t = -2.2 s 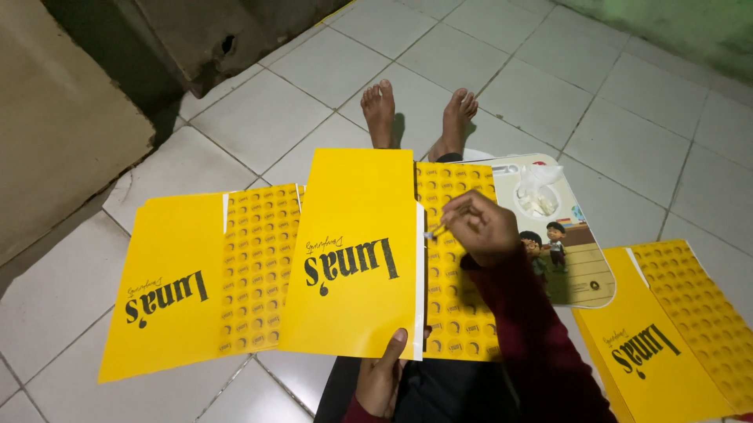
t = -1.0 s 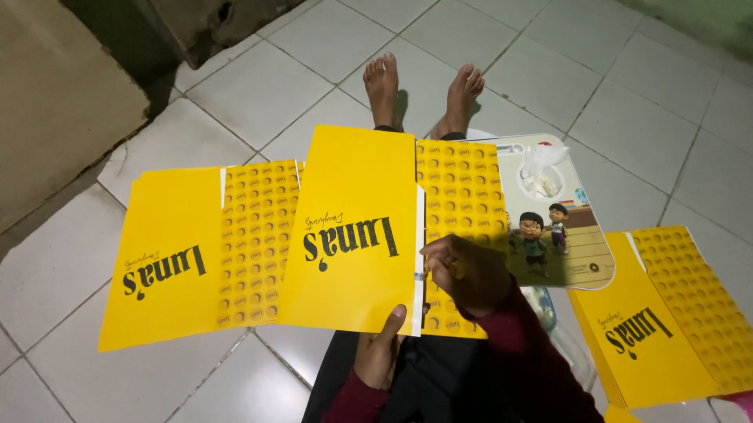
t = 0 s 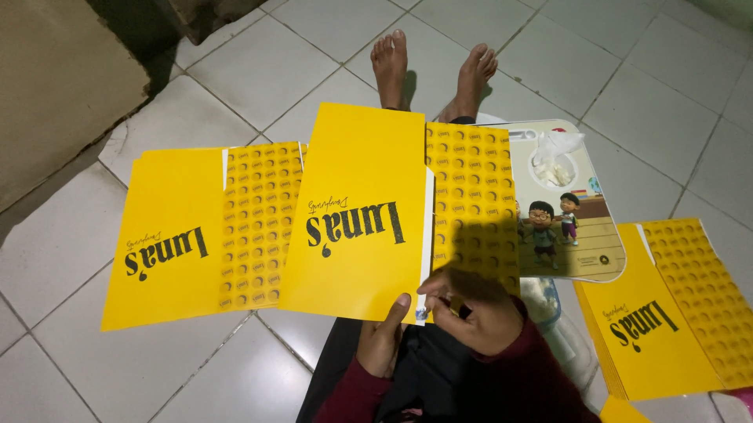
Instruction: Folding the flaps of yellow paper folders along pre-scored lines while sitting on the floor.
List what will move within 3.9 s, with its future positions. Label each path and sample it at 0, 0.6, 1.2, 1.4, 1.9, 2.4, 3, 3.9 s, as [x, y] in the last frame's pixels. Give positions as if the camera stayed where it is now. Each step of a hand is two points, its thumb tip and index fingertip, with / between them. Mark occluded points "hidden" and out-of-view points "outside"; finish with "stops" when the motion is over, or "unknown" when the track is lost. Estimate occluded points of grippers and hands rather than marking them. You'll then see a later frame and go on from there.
small glue applicator stick: [428, 310] [467, 292] [440, 312] [438, 318] [437, 308] hidden hidden hidden
left hand: [403, 302]/[406, 282] [389, 310]/[396, 279] [384, 294]/[395, 296] [385, 294]/[395, 293] [387, 295]/[399, 292] [391, 299]/[399, 302] [376, 293]/[384, 279] [385, 292]/[392, 277]
right hand: [432, 307]/[426, 293] [507, 291]/[502, 276] [475, 334]/[477, 325] [470, 337]/[472, 331] [467, 324]/[470, 316] [612, 369]/[601, 366] [546, 370]/[556, 355] [485, 320]/[488, 285]

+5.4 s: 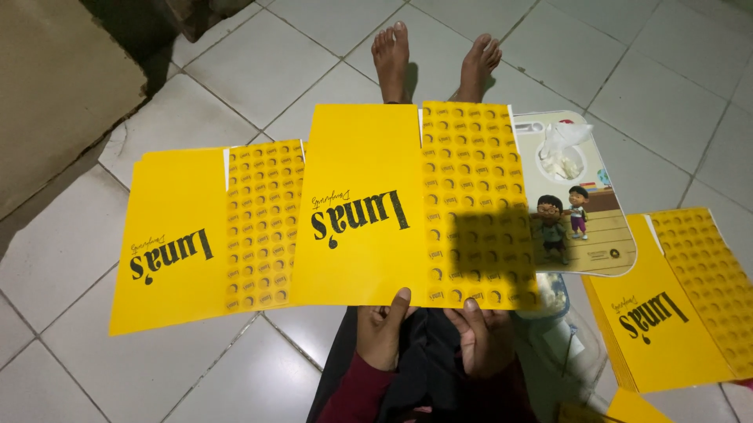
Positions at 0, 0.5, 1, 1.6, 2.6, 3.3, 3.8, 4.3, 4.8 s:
yellow Luna's paper folder: [413, 206] [414, 207] [417, 211] [414, 201] [413, 198] [412, 188] stops
left hand: [404, 294]/[401, 278] [407, 294]/[412, 290] [422, 317]/[426, 318] [421, 196]/[426, 184] [418, 194]/[423, 182] [434, 233]/[424, 178] [434, 242]/[423, 176] stops
right hand: [466, 315]/[469, 287] [432, 305]/[430, 299] [438, 296]/[440, 300] [434, 293]/[434, 292] [434, 286]/[433, 286] [439, 287]/[436, 276] [438, 293]/[435, 277] [443, 294]/[437, 274] [550, 170]/[564, 161]

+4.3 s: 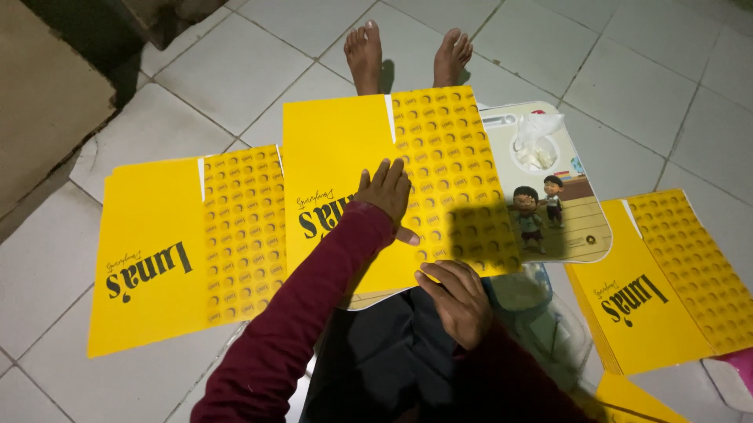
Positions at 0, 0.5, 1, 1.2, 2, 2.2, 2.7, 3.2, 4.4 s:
small white tissue wad: [537, 157] [535, 163] [537, 155] [506, 192] [407, 271] [405, 265] [410, 281] [410, 266] [399, 161]
left hand: [415, 243]/[402, 176] [416, 246]/[401, 178] [418, 243]/[403, 178] [417, 243]/[402, 179] [417, 245]/[402, 182] [413, 240]/[400, 181] [405, 200]/[401, 178] [384, 187]/[405, 177] [376, 158]/[394, 142]
right hand: [425, 295]/[419, 276] [526, 165]/[540, 156] [543, 149]/[546, 152] [518, 184]/[520, 180] [418, 261]/[413, 261] [412, 258]/[408, 258] [408, 277]/[412, 276] [416, 257]/[413, 258] [403, 169]/[406, 168]

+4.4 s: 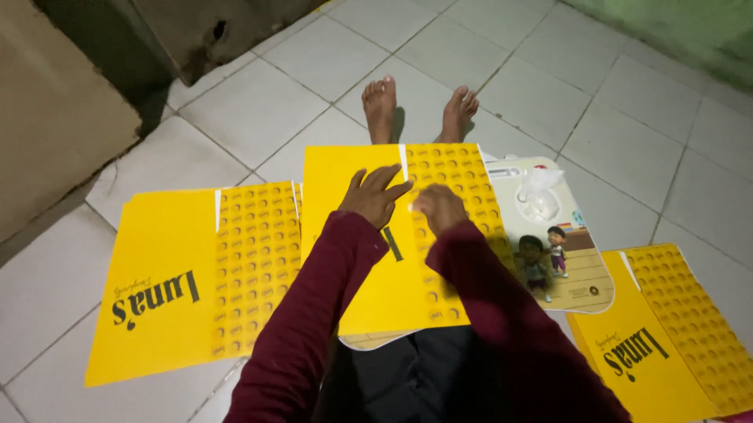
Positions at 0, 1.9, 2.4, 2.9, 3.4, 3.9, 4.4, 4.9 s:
small white tissue wad: [413, 207] [410, 220] [423, 325] [411, 195] [413, 228] [429, 324] [409, 191] [419, 291]
right hand: [415, 213]/[418, 212] [415, 222]/[422, 220] [431, 321]/[431, 321] [418, 201]/[423, 199] [418, 234]/[423, 230] [442, 312]/[438, 314] [418, 196]/[419, 195] [421, 285]/[429, 287]

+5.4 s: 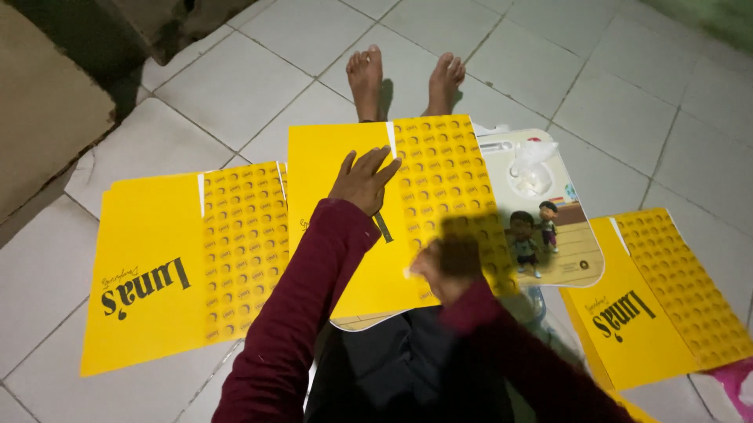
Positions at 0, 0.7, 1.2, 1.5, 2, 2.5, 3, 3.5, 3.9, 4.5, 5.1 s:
small white tissue wad: [408, 273] [420, 305] [396, 207] [396, 172] [415, 280] [403, 165] [418, 303] [402, 165] [419, 301] [397, 166] [413, 270]
right hand: [415, 267]/[421, 266] [423, 298]/[423, 301] [403, 206]/[409, 203] [403, 171]/[406, 171] [414, 278]/[424, 277] [405, 165]/[410, 166] [420, 293]/[425, 292] [409, 168]/[413, 168] [425, 288]/[424, 290] [402, 169]/[406, 169] [418, 266]/[423, 264]

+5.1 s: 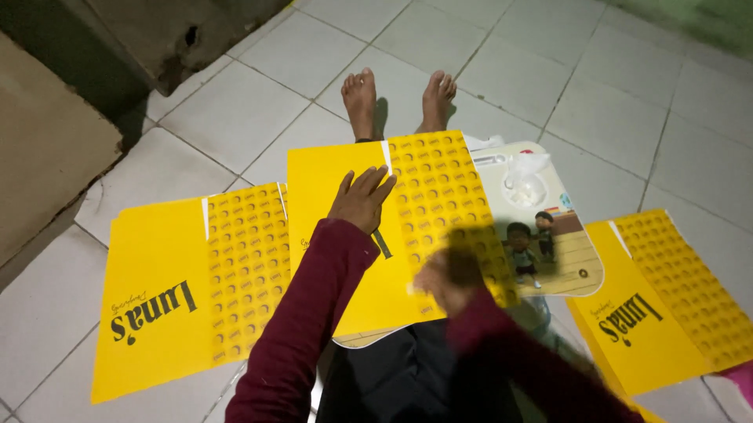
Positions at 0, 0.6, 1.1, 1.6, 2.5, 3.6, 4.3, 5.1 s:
yellow Luna's paper folder: [389, 230] [391, 229] [397, 240] [401, 249] [181, 295] [205, 299] stops
small white tissue wad: [412, 289] [509, 185] [512, 203] stops
yellow Luna's paper folder: [657, 300] [657, 300] [657, 300] [657, 300] [657, 300] [623, 271] [658, 287] [407, 248]
left hand: [381, 198]/[395, 179] [368, 190]/[377, 166] [352, 338]/[307, 279] [337, 342]/[297, 297] [93, 376]/[85, 369] [519, 359]/[526, 348] [658, 320]/[633, 305] [316, 329]/[310, 309]
right hand: [418, 283]/[423, 282] [501, 187]/[509, 178] [546, 210]/[540, 196] [507, 281]/[510, 266] [278, 309]/[290, 275] [571, 337]/[573, 314] [600, 366]/[618, 348] [479, 342]/[482, 308]

